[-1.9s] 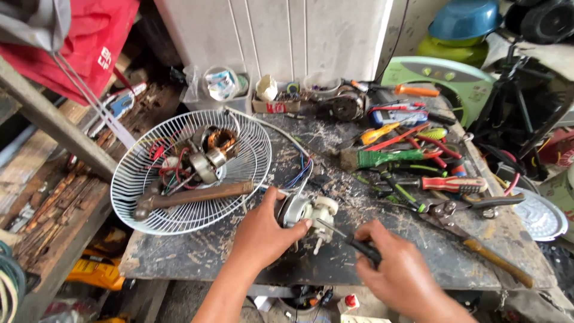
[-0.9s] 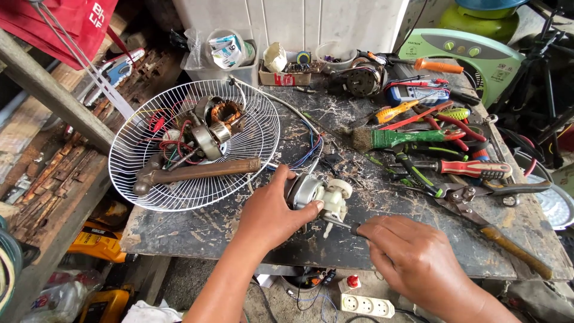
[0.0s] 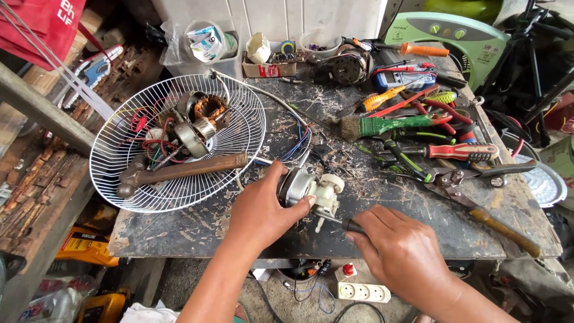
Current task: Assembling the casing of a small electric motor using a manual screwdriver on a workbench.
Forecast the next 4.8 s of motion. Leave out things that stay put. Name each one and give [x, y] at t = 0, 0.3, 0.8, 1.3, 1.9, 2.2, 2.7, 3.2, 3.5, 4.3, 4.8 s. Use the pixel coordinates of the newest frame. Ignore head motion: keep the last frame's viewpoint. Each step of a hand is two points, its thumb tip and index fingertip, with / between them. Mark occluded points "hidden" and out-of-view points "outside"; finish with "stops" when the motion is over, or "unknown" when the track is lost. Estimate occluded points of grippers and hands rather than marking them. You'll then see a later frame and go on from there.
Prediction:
small silver motor with white plastic gearbox: [308, 189] [308, 190] [310, 192] [309, 193] [310, 194] [309, 195] [314, 198] [318, 199] stops
black-handled screwdriver: [352, 226] [355, 228] [351, 229] [355, 229] [355, 233] [356, 229] [358, 233] [356, 234] [356, 237] [350, 241] [350, 240]
left hand: [312, 202]/[281, 163] [313, 202]/[281, 162] [314, 204]/[282, 165] [313, 203]/[287, 172] [314, 204]/[288, 175] [314, 204]/[287, 174] [313, 226]/[290, 179] [315, 224]/[317, 185] [315, 222]/[323, 185] [324, 227]/[324, 192] [330, 221]/[323, 190]
right hand: [350, 234]/[358, 225] [351, 234]/[357, 222] [352, 223]/[361, 239] [351, 235]/[357, 226] [350, 241]/[358, 229] [349, 233]/[356, 226] [352, 238]/[355, 226] [351, 242]/[353, 227] [350, 244]/[352, 228] [344, 246]/[348, 231] [345, 241]/[346, 240]

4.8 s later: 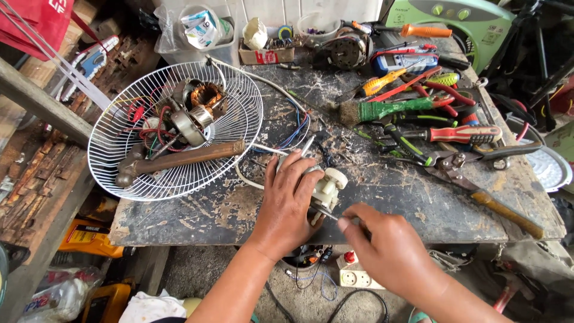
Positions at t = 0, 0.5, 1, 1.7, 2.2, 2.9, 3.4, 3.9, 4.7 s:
left hand: [328, 205]/[321, 173] [325, 211]/[321, 175] [324, 212]/[320, 175] [333, 207]/[324, 172] [329, 210]/[326, 190] [330, 210]/[324, 184] [326, 208]/[328, 187] [331, 207]/[326, 190] [336, 210]/[329, 193]
right hand: [344, 224]/[345, 223] [347, 227]/[350, 214] [346, 227]/[349, 214] [349, 230]/[351, 215] [348, 226]/[347, 215] [346, 230]/[346, 216] [348, 230]/[353, 219] [347, 231]/[351, 219] [352, 234]/[353, 223]

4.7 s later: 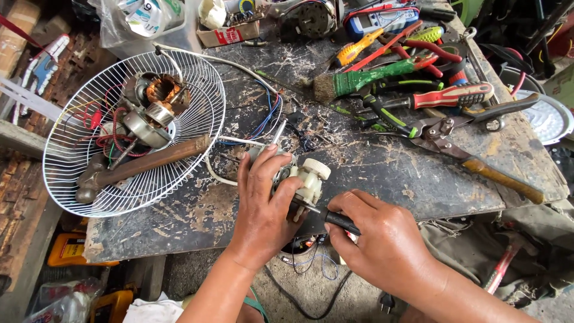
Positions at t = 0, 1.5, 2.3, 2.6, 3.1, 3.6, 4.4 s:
small silver motor with white plastic gearbox: [299, 180] [285, 177] [283, 173] [282, 170] [291, 165] stops
black-handled screwdriver: [333, 217] [324, 218] [343, 195] [346, 182] [341, 170] [327, 175] [332, 182]
left hand: [313, 200]/[302, 183] [300, 200]/[285, 177] [276, 216]/[283, 148] [285, 225]/[293, 148] [299, 202]/[290, 136] [297, 194]/[288, 140] [302, 192]/[289, 137]
right hand: [332, 224]/[332, 212] [321, 224]/[320, 211] [342, 207]/[339, 191] [346, 195]/[344, 180] [331, 184]/[319, 150] [324, 184]/[320, 154] [325, 192]/[324, 160]

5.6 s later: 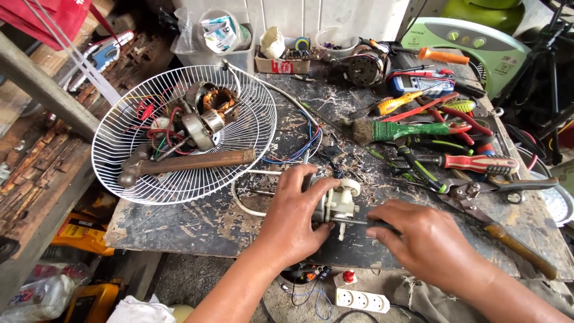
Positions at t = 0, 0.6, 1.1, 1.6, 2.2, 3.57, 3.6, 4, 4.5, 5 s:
small silver motor with white plastic gearbox: [330, 201] [329, 203] [329, 202] [329, 202] [329, 202] [320, 196] [319, 195] [324, 189] [315, 180] [316, 181]
black-handled screwdriver: [374, 223] [375, 228] [372, 229] [370, 232] [368, 210] [355, 196] [355, 195] [362, 186] [357, 158] [356, 162]
left hand: [327, 227]/[336, 184] [330, 227]/[336, 184] [328, 228]/[336, 185] [327, 226]/[336, 184] [329, 227]/[333, 182] [325, 233]/[305, 173] [326, 234]/[305, 171] [336, 219]/[312, 174] [340, 205]/[298, 167] [341, 209]/[298, 167]
right hand: [368, 231]/[367, 216] [367, 241]/[377, 229] [366, 221]/[375, 241] [363, 225]/[377, 249] [342, 217]/[355, 182] [333, 202]/[340, 167] [334, 202]/[341, 168] [337, 187]/[335, 153] [318, 168]/[329, 162] [316, 174]/[331, 171]

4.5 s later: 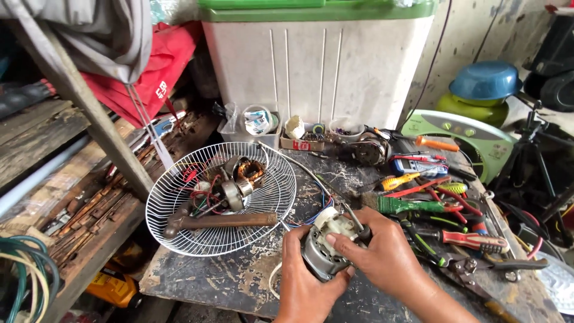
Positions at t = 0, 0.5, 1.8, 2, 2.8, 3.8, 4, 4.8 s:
small silver motor with white plastic gearbox: [328, 246] [329, 246] [330, 257] [331, 259] [332, 249] [328, 254] [329, 259] [298, 257]
black-handled screwdriver: [361, 230] [361, 233] [373, 234] [374, 240] [427, 219] [520, 186] [435, 216] [352, 258]
left hand: [348, 269]/[314, 234] [349, 272]/[315, 233] [329, 259]/[328, 235] [327, 266]/[328, 241] [340, 272]/[323, 235] [340, 279]/[323, 234] [342, 285]/[323, 236] [289, 254]/[291, 240]
right hand: [330, 236]/[340, 231] [329, 240]/[341, 239] [346, 238]/[343, 232] [348, 243]/[343, 236] [401, 239]/[388, 225] [553, 167]/[547, 172] [418, 206]/[404, 212] [350, 218]/[342, 205]

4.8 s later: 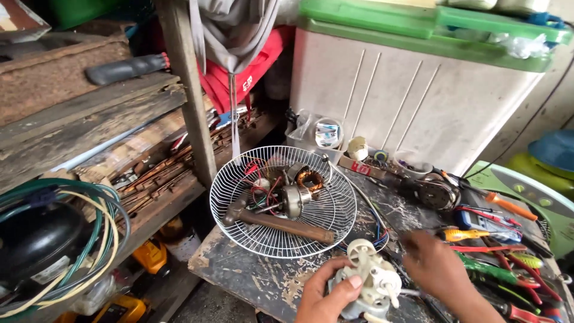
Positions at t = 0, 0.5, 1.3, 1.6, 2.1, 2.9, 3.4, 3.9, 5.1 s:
small silver motor with white plastic gearbox: [366, 285] [342, 283] [372, 294] [382, 297] [387, 304] [401, 321] [401, 321] [402, 317] hidden
wooden-handled hammer: [276, 223] [270, 213] [459, 285] [463, 314] [459, 316] [448, 298] [445, 296] [452, 295] hidden
left hand: [359, 280]/[358, 264] [331, 286]/[331, 272] [383, 313]/[362, 272] outside/[372, 277] outside/[383, 283] outside/[397, 280] outside/[394, 280] outside/[396, 275] unknown
right hand: [411, 258]/[403, 242] [286, 224]/[277, 213] [461, 303]/[457, 274] outside/[452, 285] outside/[448, 290] [435, 322]/[424, 294] [430, 314]/[422, 304] [429, 317]/[430, 300] outside

